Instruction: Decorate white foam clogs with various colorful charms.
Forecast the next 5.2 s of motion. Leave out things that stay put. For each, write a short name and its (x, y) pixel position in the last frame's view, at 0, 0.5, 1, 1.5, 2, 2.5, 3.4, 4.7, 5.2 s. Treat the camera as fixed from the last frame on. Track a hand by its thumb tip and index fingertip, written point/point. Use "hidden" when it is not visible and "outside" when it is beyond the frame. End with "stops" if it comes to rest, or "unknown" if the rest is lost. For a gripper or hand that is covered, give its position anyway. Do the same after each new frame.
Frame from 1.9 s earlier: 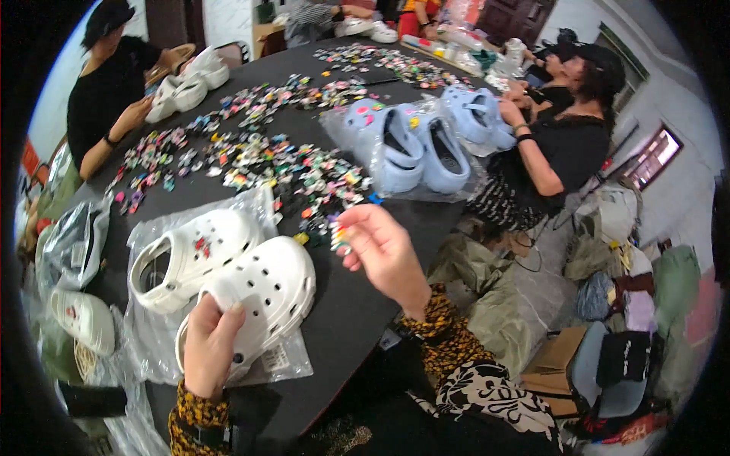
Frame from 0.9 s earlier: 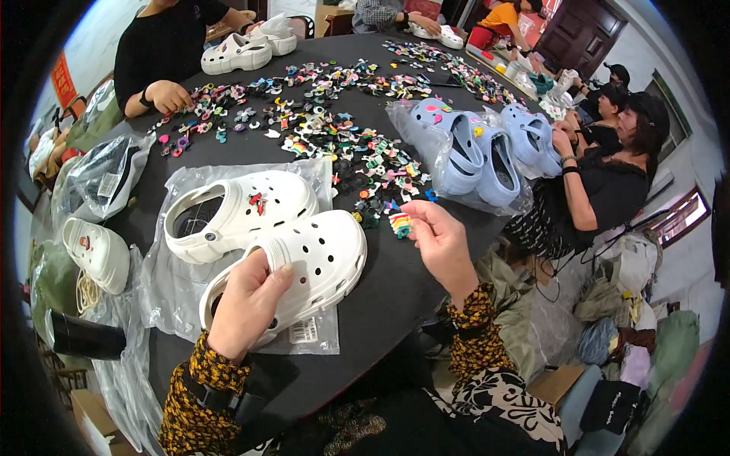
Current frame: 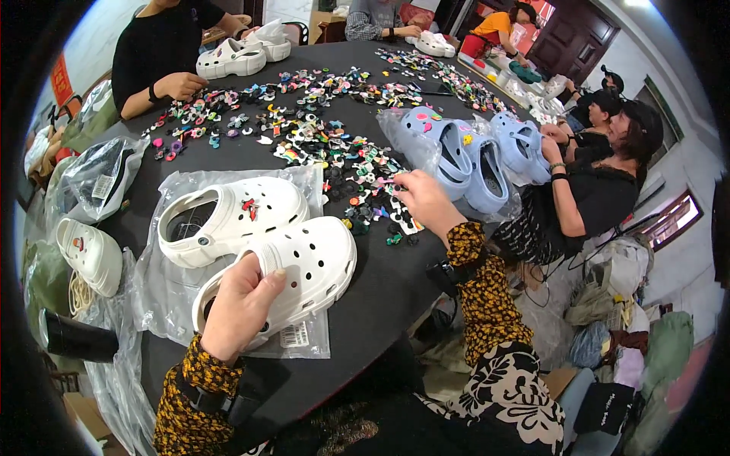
small pink and green charm: hidden (404, 190) (387, 205) (307, 217) (307, 229) (308, 240) (402, 148) (321, 235) (318, 238)
left hand: (279, 273)/(287, 259) (279, 275)/(286, 263) (279, 276)/(285, 262) (277, 276)/(282, 263) (278, 275)/(284, 260) (277, 273)/(284, 260) (283, 269)/(289, 260) (286, 275)/(294, 272) (291, 279)/(292, 282)
right hand: (402, 191)/(398, 183) (410, 187)/(408, 186) (392, 203)/(386, 194) (317, 211)/(305, 206) (321, 241)/(309, 226) (310, 252)/(312, 237) (414, 145)/(395, 135) (330, 239)/(326, 231) (326, 245)/(329, 236)

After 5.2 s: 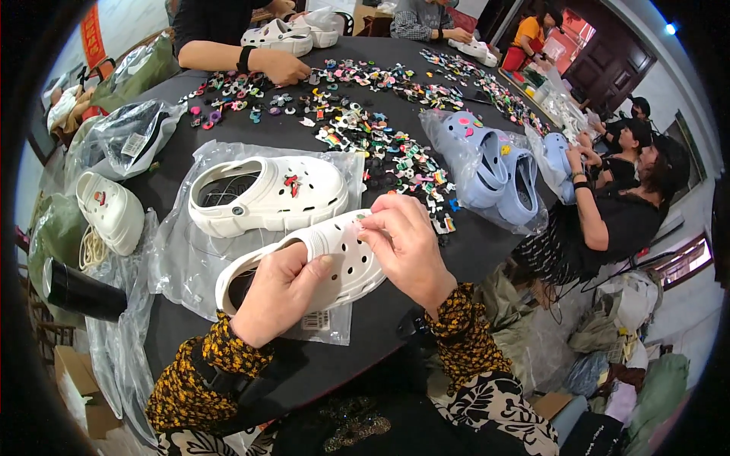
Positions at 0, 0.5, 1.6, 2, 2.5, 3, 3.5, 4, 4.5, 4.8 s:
small pink and green charm: (359, 222) (359, 222) (354, 232) (348, 235) (353, 219) (347, 214) stops
blue and purple charm: hidden hidden hidden hidden hidden hidden hidden (423, 205) (432, 226) (422, 236)
left hand: (328, 259)/(326, 263) (329, 260)/(325, 263) (332, 272)/(318, 285) (338, 281)/(310, 300) (325, 258)/(328, 250) (313, 252)/(319, 248) (309, 245)/(316, 243) stops
right hand: (365, 231)/(371, 222) (370, 224)/(367, 215) (389, 256)/(355, 234) (380, 262)/(352, 236) (413, 229)/(403, 210) (443, 221)/(440, 224) (423, 213)/(420, 202) (424, 213)/(425, 203) (454, 217)/(416, 212) (435, 228)/(406, 219)

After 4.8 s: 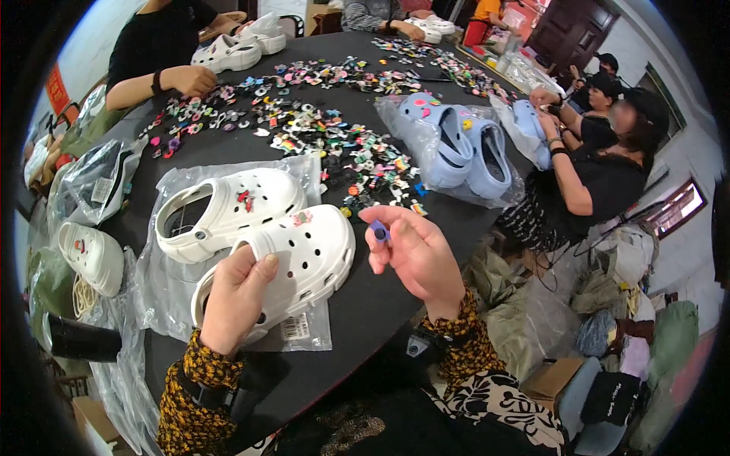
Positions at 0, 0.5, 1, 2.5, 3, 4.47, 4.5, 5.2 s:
white foam clog: (279, 270) (279, 269) (275, 269) (275, 269) (273, 272) (302, 242) stops
small pink and green charm: (301, 218) (302, 217) (297, 221) (296, 222) (299, 222) (338, 192) stops
blue and purple charm: (380, 230) (326, 266) (321, 269) (299, 278) (313, 277) (339, 234) (336, 235) (335, 242)
left hand: (271, 259)/(278, 256) (274, 258)/(280, 254) (271, 282)/(259, 281) (269, 282)/(271, 273) (268, 282)/(269, 273) (316, 246)/(309, 249) (316, 246)/(307, 251) (318, 247)/(307, 256)
right hand: (392, 220)/(361, 215) (314, 278)/(323, 254) (325, 277)/(321, 261) (304, 289)/(303, 272) (312, 286)/(312, 269) (344, 242)/(348, 232) (342, 245)/(346, 234) (346, 251)/(344, 241)

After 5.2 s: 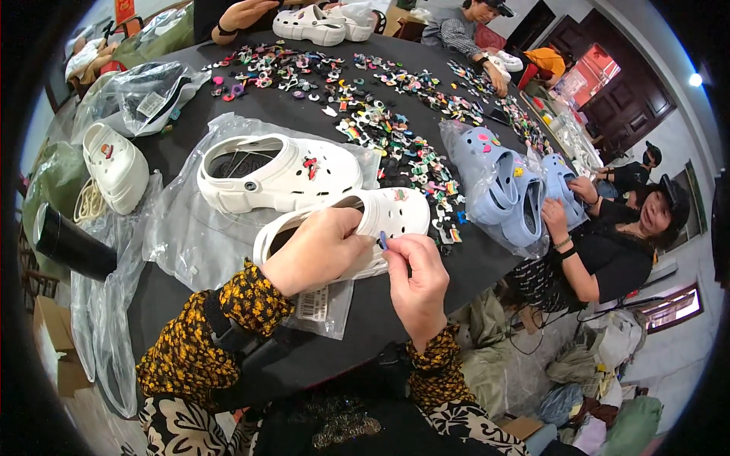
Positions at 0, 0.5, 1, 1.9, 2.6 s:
blue and purple charm: (382, 239) (380, 241) (373, 239) (359, 236) (362, 236)
left hand: (367, 239)/(350, 244) (367, 243)/(354, 243) (365, 243)/(352, 243) (354, 234)/(345, 237) (349, 222)/(337, 219)
right hand: (389, 252)/(393, 242) (385, 253)/(387, 243) (379, 279)/(377, 246) (391, 280)/(381, 252) (414, 282)/(405, 263)

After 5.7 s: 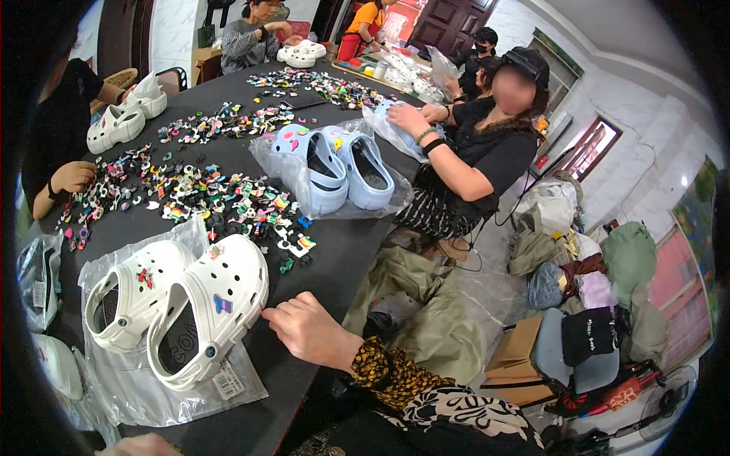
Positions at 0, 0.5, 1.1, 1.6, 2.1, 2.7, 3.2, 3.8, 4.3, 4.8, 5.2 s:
white foam clog with red charm: (136, 292) (136, 292) (136, 292) (136, 292) (136, 292) (136, 292) (136, 292) (136, 292) (142, 291) (136, 252) (151, 266)
orange basketball charm: hidden hidden hidden hidden hidden hidden hidden (249, 245) (251, 244) (248, 222) (223, 228)
right hand: (274, 328)/(266, 315) (274, 331)/(265, 318) (276, 332)/(265, 320) (273, 333)/(266, 325) (302, 289)/(299, 279) (304, 200)/(295, 193) (261, 228)/(253, 221) (257, 246)/(250, 240) (252, 241)/(250, 239) (251, 219)/(246, 216) (229, 222)/(222, 216)

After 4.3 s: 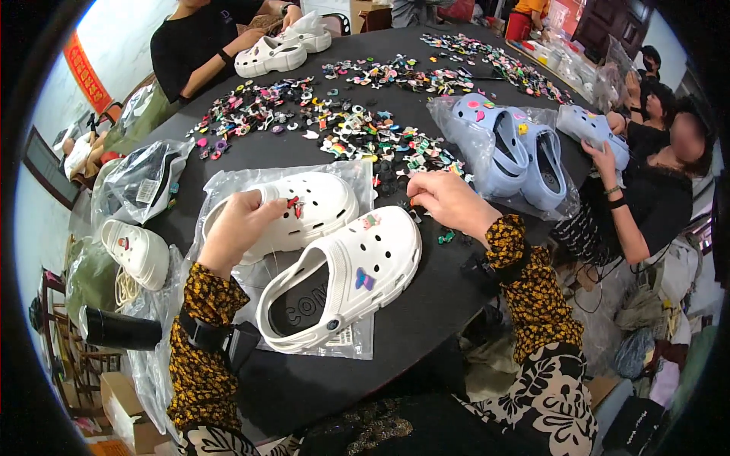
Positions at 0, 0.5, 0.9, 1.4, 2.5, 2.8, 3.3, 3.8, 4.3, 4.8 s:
white foam clog with red charm: (279, 215) (287, 179) (301, 199) (292, 216) (279, 217) (270, 227) (260, 232) (254, 234) (267, 218) (272, 214)
orange basketball charm: (413, 202) (420, 180) (409, 182) (347, 185) (340, 182) (328, 179) (324, 188) (315, 187) (307, 167) (305, 162)
left hand: (283, 203)/(283, 212) (287, 205)/(296, 191) (322, 239)/(324, 224) (299, 217)/(316, 224) (303, 223)/(319, 213) (309, 231)/(327, 232) (309, 238)/(321, 239) (300, 238)/(314, 233) (275, 206)/(292, 203) (268, 205)/(287, 201)
right hand: (415, 198)/(413, 196) (424, 177)/(420, 173) (417, 178)/(411, 169) (363, 188)/(354, 176) (361, 193)/(341, 180) (353, 190)/(332, 180) (362, 213)/(330, 188) (362, 214)/(320, 189) (362, 197)/(338, 175) (348, 231)/(316, 208)

